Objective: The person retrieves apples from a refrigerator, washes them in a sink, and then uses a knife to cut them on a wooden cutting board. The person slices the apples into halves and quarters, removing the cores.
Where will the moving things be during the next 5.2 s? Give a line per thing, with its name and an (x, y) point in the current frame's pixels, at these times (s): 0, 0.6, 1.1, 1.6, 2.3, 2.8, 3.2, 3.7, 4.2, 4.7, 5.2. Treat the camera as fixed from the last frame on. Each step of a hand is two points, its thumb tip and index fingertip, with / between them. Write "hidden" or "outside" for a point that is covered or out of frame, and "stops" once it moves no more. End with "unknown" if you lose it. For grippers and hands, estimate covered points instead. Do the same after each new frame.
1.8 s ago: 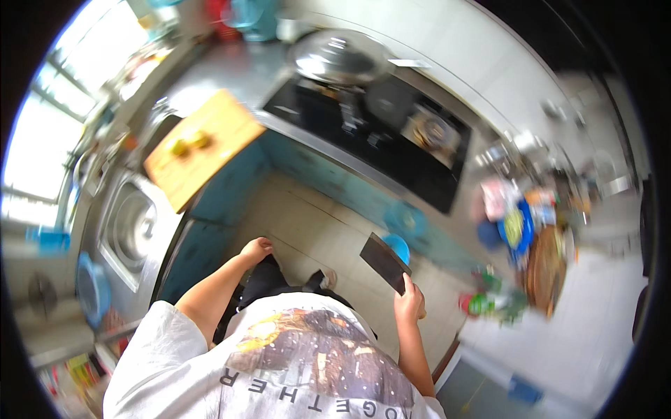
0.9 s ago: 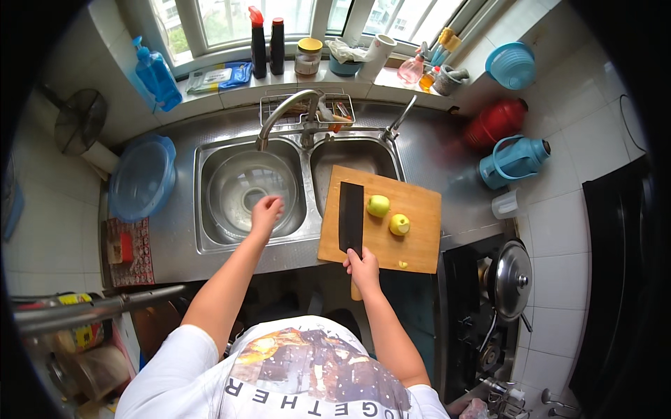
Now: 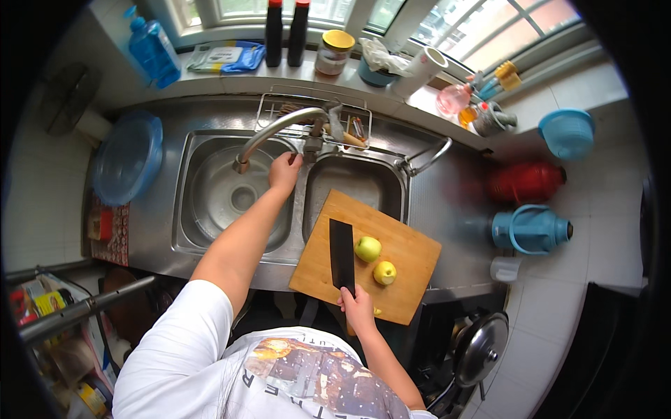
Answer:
cleaver with wooden handle: (343, 259) (242, 186) (255, 185) (249, 178) (256, 190) (304, 223) (339, 234) (413, 251) (410, 254) stops
left hand: (304, 154)/(302, 158) (209, 230)/(214, 223) (206, 234)/(210, 227) (264, 196)/(253, 174) (208, 194)/(207, 191) (278, 171)/(273, 158) (318, 164)/(312, 146) (276, 210)/(267, 195) (265, 213)/(257, 200) (273, 262)/(269, 245) (207, 407)/(201, 402)
right hand: (343, 288)/(340, 288) (272, 200)/(264, 186) (263, 203)/(264, 200) (258, 211)/(255, 210) (282, 218)/(270, 198) (308, 242)/(308, 233) (342, 268)/(348, 248) (410, 281)/(415, 264) (412, 273)/(417, 262) (266, 203)/(264, 174) (259, 255)/(256, 236)

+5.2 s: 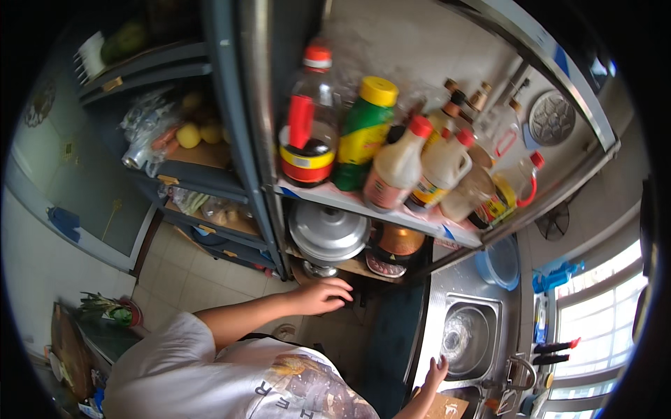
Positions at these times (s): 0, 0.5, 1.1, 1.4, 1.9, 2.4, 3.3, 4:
large yellow apple: (211, 133) (211, 133) (216, 133) (204, 134) (195, 179) (374, 297) (450, 337) (427, 337)
left hand: (340, 305)/(348, 300) (201, 159)/(195, 137) (216, 143)/(216, 117) (206, 141)/(194, 120) (171, 183)/(199, 173) (356, 281)/(380, 287) (457, 326)/(455, 331) (438, 328)/(431, 332)
right hand: (432, 358)/(441, 355) (407, 311)/(415, 303) (397, 323)/(406, 314) (397, 328)/(405, 320) (374, 306)/(382, 294) (361, 319)/(399, 281) (459, 338)/(459, 336) (439, 343)/(435, 340)

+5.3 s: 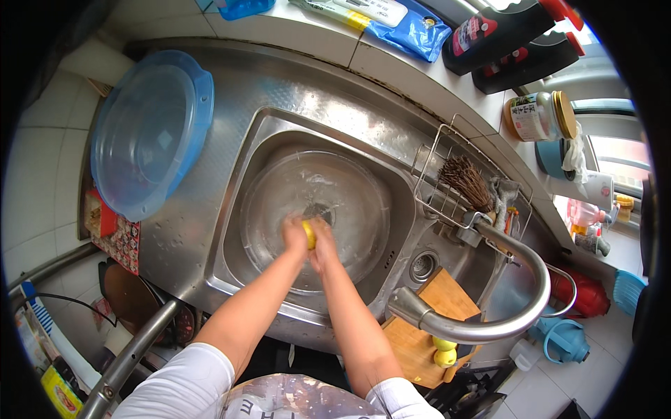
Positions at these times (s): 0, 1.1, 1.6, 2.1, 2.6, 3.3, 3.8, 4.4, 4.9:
cleaver with wooden handle: (468, 341) (468, 341) (468, 341) (468, 341) (465, 332) (482, 357) (411, 407) (409, 402) (453, 375)
large yellow apple: (308, 234) (317, 232) (328, 253) (324, 255) (334, 282) (413, 351) (425, 366) stops
left hand: (298, 215)/(299, 211) (306, 217)/(314, 220) (316, 233)/(336, 242) (325, 271)/(324, 217) (321, 286)/(340, 270) (408, 359)/(415, 340) (418, 371)/(428, 358) (416, 377)/(426, 353) (422, 379)/(429, 346)
right hand: (317, 218)/(311, 218) (318, 219)/(319, 216) (358, 232)/(339, 218) (361, 290)/(380, 267) (457, 355)/(467, 346) (459, 375)/(486, 366) (428, 398)/(436, 395) (424, 394)/(434, 389) (425, 387)/(421, 383)

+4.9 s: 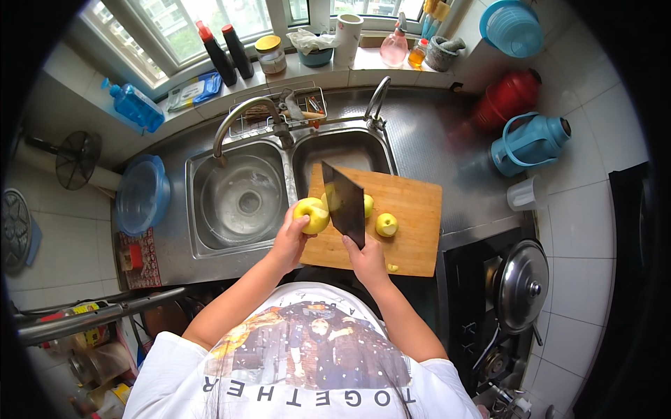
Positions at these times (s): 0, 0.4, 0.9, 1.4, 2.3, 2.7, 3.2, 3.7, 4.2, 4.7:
cleaver with wooden handle: (345, 206) (314, 247) (305, 260) (318, 245) (382, 204) (404, 199) (424, 210) stops
large yellow apple: (310, 216) (311, 212) (316, 216) (317, 213) (322, 220) (323, 220) (329, 228) (343, 235) (350, 241) (338, 226)
left hand: (305, 216)/(309, 200) (308, 216)/(307, 197) (315, 222)/(314, 199) (319, 223)/(314, 199) (321, 224)/(321, 199) (318, 226)/(322, 200) (323, 234)/(330, 207) (344, 250)/(344, 213) (348, 250)/(350, 222) (337, 229)/(340, 210)
right hand: (344, 238)/(347, 241) (351, 252)/(340, 231) (351, 258)/(331, 236) (341, 246)/(336, 222) (352, 235)/(347, 226) (380, 226)/(373, 212) (426, 234)/(441, 217) (390, 236)/(399, 208) (388, 270)/(392, 264) (385, 272)/(388, 266)

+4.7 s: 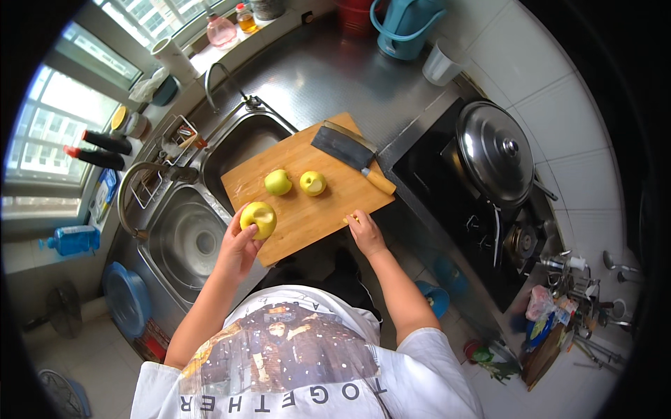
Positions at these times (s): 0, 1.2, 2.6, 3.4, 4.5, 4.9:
cleaver with wooden handle: (347, 148) (347, 148) (345, 149) (243, 282) (282, 204) (245, 288)
large yellow apple: (258, 220) (280, 224) (250, 240) (232, 230) stops
left hand: (255, 225)/(254, 204) (281, 233)/(275, 203) (265, 256)/(236, 225) (236, 243)/(218, 218) (244, 250)/(221, 216) (233, 242)/(221, 216)
right hand: (350, 225)/(349, 218) (419, 284)/(419, 281) (365, 179)/(364, 154) (289, 247)/(252, 241) (294, 236)/(291, 230) (294, 253)/(260, 244)

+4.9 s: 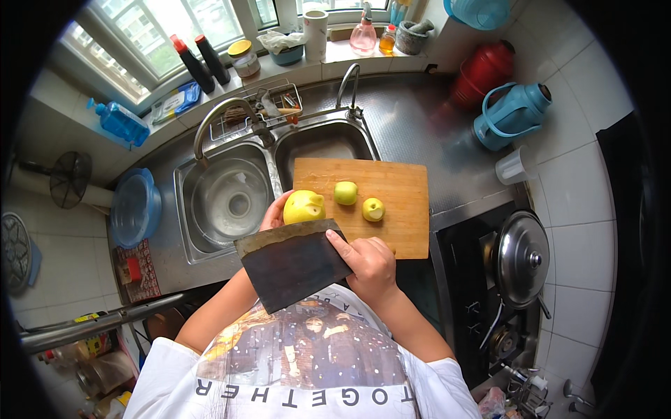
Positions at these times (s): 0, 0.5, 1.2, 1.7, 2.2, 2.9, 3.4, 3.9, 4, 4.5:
cleaver with wooden handle: (298, 264) (295, 262) (297, 254) (317, 230) (378, 203) (405, 202) stops
large yellow apple: (304, 211) (301, 210) (307, 208) (314, 208) (315, 221) (302, 215) (311, 218) (328, 221) (330, 222) (335, 210)
round apple peel slice: hidden hidden hidden hidden (328, 203) (307, 190) (317, 194) (341, 205) (346, 207) (400, 219)
left hand: (300, 219)/(296, 191) (299, 221)/(291, 191) (314, 225)/(294, 191) (316, 234)/(302, 200) (321, 242)/(307, 203) (290, 215)/(307, 207) (306, 223)/(312, 207) (328, 241)/(318, 203) (331, 243)/(322, 204) (327, 211)/(335, 199)
right hand: (349, 257)/(331, 234) (347, 256)/(327, 233) (354, 252)/(332, 229) (358, 245)/(346, 222) (364, 240)/(367, 249) (404, 232)/(410, 212) (352, 218)/(354, 201) (358, 207)/(352, 204) (352, 209)/(349, 203) (401, 223)/(401, 217)

